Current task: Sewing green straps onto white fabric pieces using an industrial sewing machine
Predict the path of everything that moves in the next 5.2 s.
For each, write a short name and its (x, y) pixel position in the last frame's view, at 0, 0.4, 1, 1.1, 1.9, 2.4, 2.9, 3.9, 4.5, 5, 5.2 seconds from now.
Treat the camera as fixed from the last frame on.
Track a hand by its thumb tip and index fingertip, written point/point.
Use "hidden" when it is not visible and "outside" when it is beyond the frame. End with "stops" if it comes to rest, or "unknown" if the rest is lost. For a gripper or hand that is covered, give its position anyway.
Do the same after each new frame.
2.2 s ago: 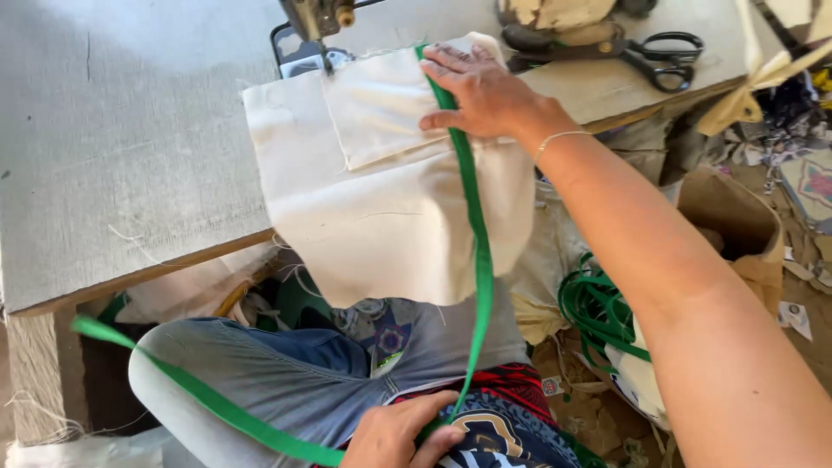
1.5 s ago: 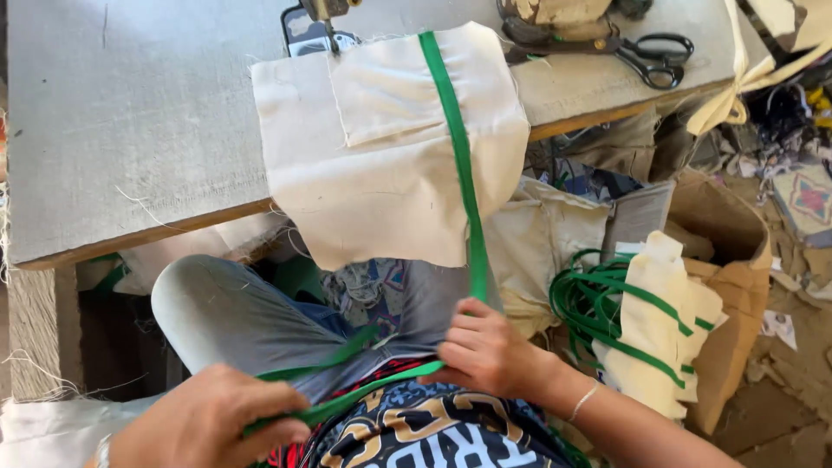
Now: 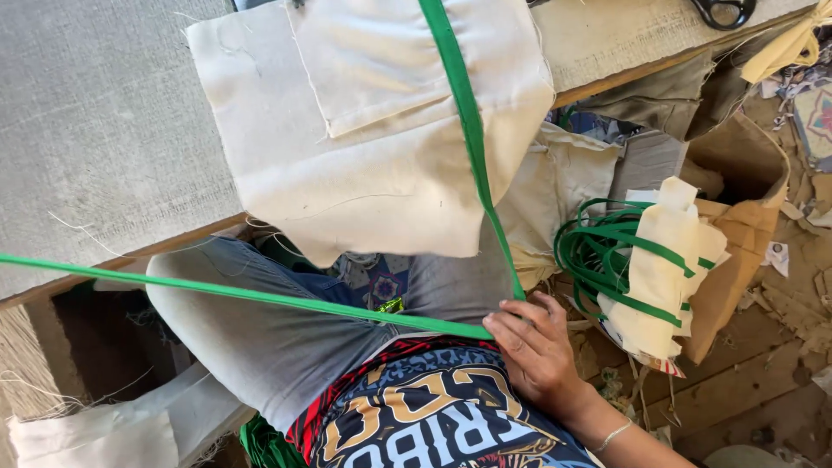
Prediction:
white fabric panel with pocket: (370, 117) (370, 117) (370, 117) (370, 117) (377, 105) (371, 98) (370, 122) (376, 118) (374, 118) stops
long green strap: (416, 322) (318, 331) (321, 281) (341, 221) (340, 162) (334, 156) (338, 159) (338, 161) (337, 159) (340, 154) (336, 151)
right hand: (499, 336)/(487, 324) (463, 342)/(463, 282) (364, 325)/(360, 323) (376, 289)/(372, 252) (375, 271)/(360, 248) (383, 266)/(360, 240) (332, 92)/(305, 37) (320, 54)/(304, 22) (318, 53)/(303, 21) (321, 45)/(303, 19) (315, 50)/(299, 26)

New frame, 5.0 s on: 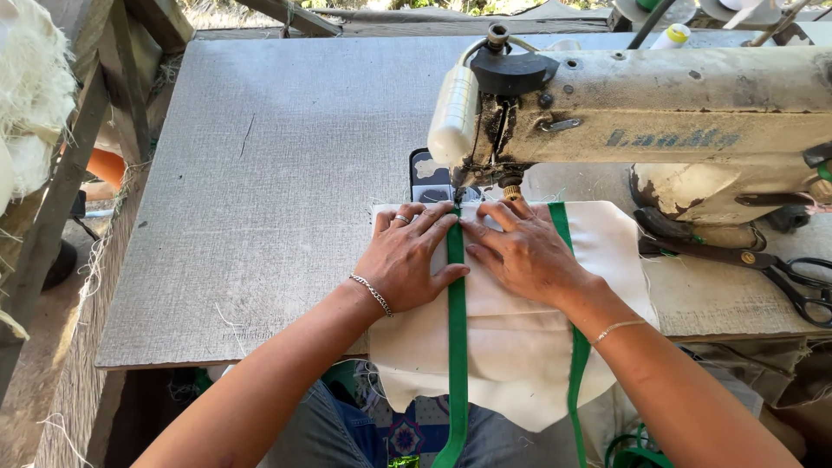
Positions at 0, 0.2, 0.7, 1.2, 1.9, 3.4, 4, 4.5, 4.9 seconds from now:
long green strap: (458, 331) (457, 330) (457, 331) (456, 344) (455, 349) (457, 345) (459, 369) (462, 385) (464, 390)
large black scissors: (757, 260) (757, 260) (757, 260) (757, 260) (763, 313) (743, 271) stops
left hand: (467, 267)/(456, 217) (467, 272)/(455, 217) (468, 267)/(454, 212) (470, 265)/(456, 212) (467, 266)/(454, 211) (466, 268)/(454, 213) (435, 382)/(429, 384) outside (459, 389)/(472, 345)
right hand: (472, 247)/(463, 224) (469, 251)/(459, 229) (477, 246)/(466, 231) (601, 205)/(595, 210) (802, 390)/(814, 350) (747, 333)/(771, 300) (463, 467)/(474, 409) (476, 425)/(482, 394) (472, 394)/(458, 375)

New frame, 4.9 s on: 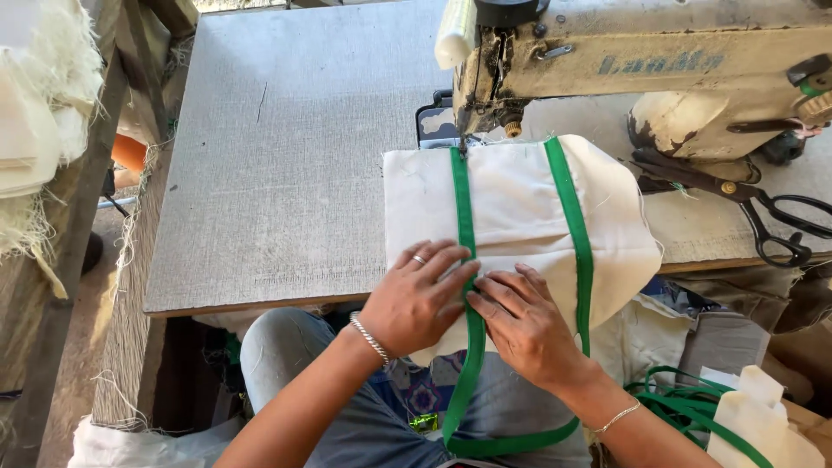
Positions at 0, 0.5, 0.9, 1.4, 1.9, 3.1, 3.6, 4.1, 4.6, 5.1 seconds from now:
white fabric panel with pocket: (514, 241) (513, 236) (514, 235) (517, 233) (523, 235) (519, 195) (514, 202) stops
long green strap: (473, 306) (467, 291) (474, 285) (481, 276) (475, 268) (475, 248) (470, 267) (472, 267) (473, 264) (473, 251)
left hand: (469, 305)/(479, 264) (466, 285)/(475, 274) (469, 289)/(478, 275) (477, 280)/(479, 275) (447, 272)/(473, 246) (384, 417)/(362, 399) (449, 276)/(445, 284) (460, 356)/(462, 336) (471, 351)/(469, 350) (466, 309)/(474, 293)
right hand: (480, 310)/(467, 293) (470, 330)/(472, 248) (486, 340)/(468, 271) (490, 326)/(469, 278) (499, 321)/(475, 280) (499, 333)/(486, 297) (462, 345)/(461, 357) (479, 405)/(500, 428) (487, 319)/(476, 303) (490, 315)/(478, 307)

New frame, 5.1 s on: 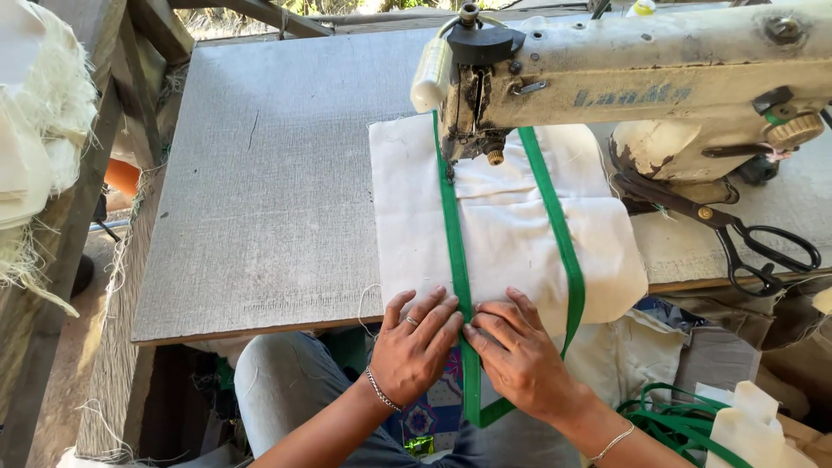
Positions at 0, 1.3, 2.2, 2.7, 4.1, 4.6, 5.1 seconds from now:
white fabric panel with pocket: (504, 227) (500, 225) (493, 204) (483, 172) (420, 273) (412, 272) (413, 270)
long green strap: (460, 273) (459, 266) (455, 245) (448, 219) (463, 250) stops
left hand: (454, 331)/(462, 314) (448, 309)/(459, 283) (438, 300)/(458, 277) (428, 238)/(451, 219) (414, 251)/(423, 206) (439, 219)/(443, 175) (443, 214)/(445, 176)
right hand: (478, 337)/(467, 328) (473, 344)/(469, 339) (470, 318)/(464, 312) (460, 251)/(450, 249) (461, 267)/(459, 229) stops

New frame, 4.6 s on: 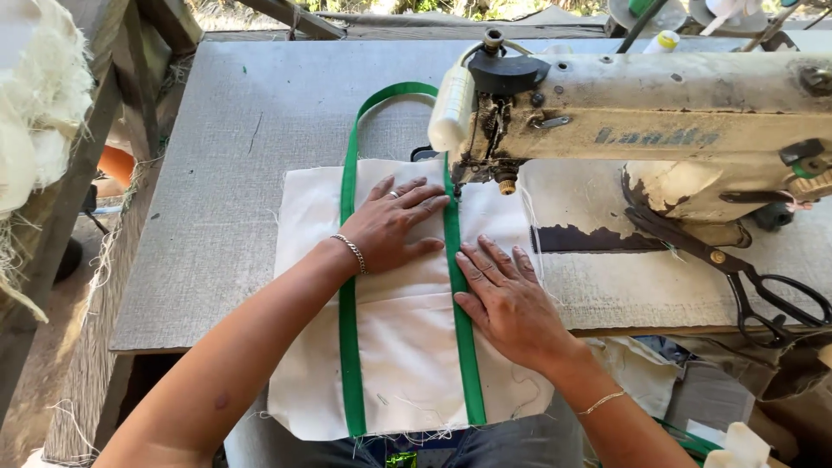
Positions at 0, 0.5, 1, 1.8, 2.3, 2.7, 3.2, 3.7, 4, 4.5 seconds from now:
white fabric panel with pocket: (410, 296) (410, 293) (409, 285) (414, 227) (401, 149) (395, 113) (368, 111) (254, 238) (240, 267) (238, 272)
long green strap: (458, 279) (462, 278) (463, 285) (457, 228) (441, 97) (445, 102) (416, 95) (248, 189) (224, 219) (227, 239)
large black scissors: (724, 261) (724, 261) (724, 261) (724, 261) (724, 261) (724, 261) (724, 261) (728, 254) (721, 269) (585, 398)
left hand: (442, 246)/(450, 199) (447, 240)/(452, 201) (465, 328)/(470, 279) (435, 313)/(465, 293) (425, 239)/(447, 218) (419, 199)/(448, 181) (415, 183)/(435, 157) (356, 242)/(339, 196) (382, 347)/(368, 288) (349, 354)/(379, 319)
right hand: (455, 299)/(454, 258) (460, 298)/(457, 257) (478, 401)/(460, 376) (472, 335)/(465, 313) (442, 277)/(454, 238) (503, 282)/(521, 236) (663, 262)/(684, 246) (763, 314)/(768, 274) (739, 334)/(745, 292) (629, 467)/(626, 436)

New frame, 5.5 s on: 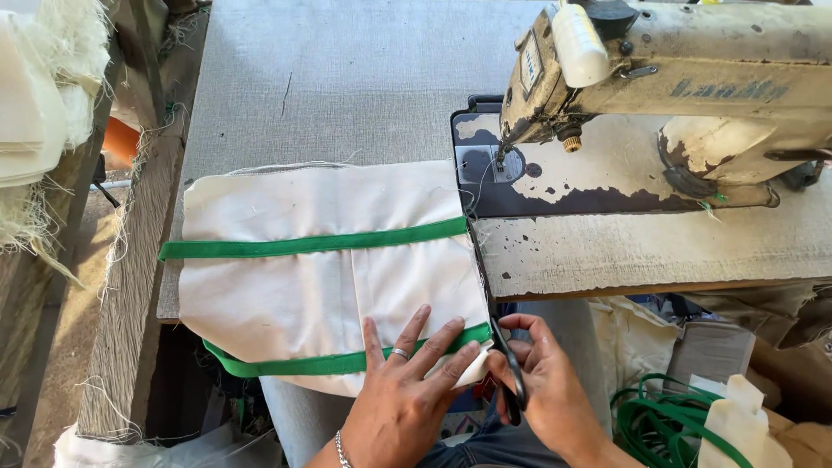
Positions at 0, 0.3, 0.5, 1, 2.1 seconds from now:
white fabric panel with pocket: (331, 273) (331, 280) (343, 281) (367, 295) (471, 269)
long green strap: (312, 244) (312, 251) (319, 246) (330, 251) (449, 275)
large black scissors: (494, 325) (490, 318) (505, 310) (622, 256) (766, 240)
left hand: (456, 383)/(477, 345) (457, 393)/(472, 358) (455, 401)/(468, 366) (475, 439)/(478, 365) (367, 323)/(353, 260)
right hand: (490, 351)/(495, 330) (497, 347)/(491, 326) (512, 344)/(517, 319) (607, 291)/(629, 266) (605, 289)/(608, 293)

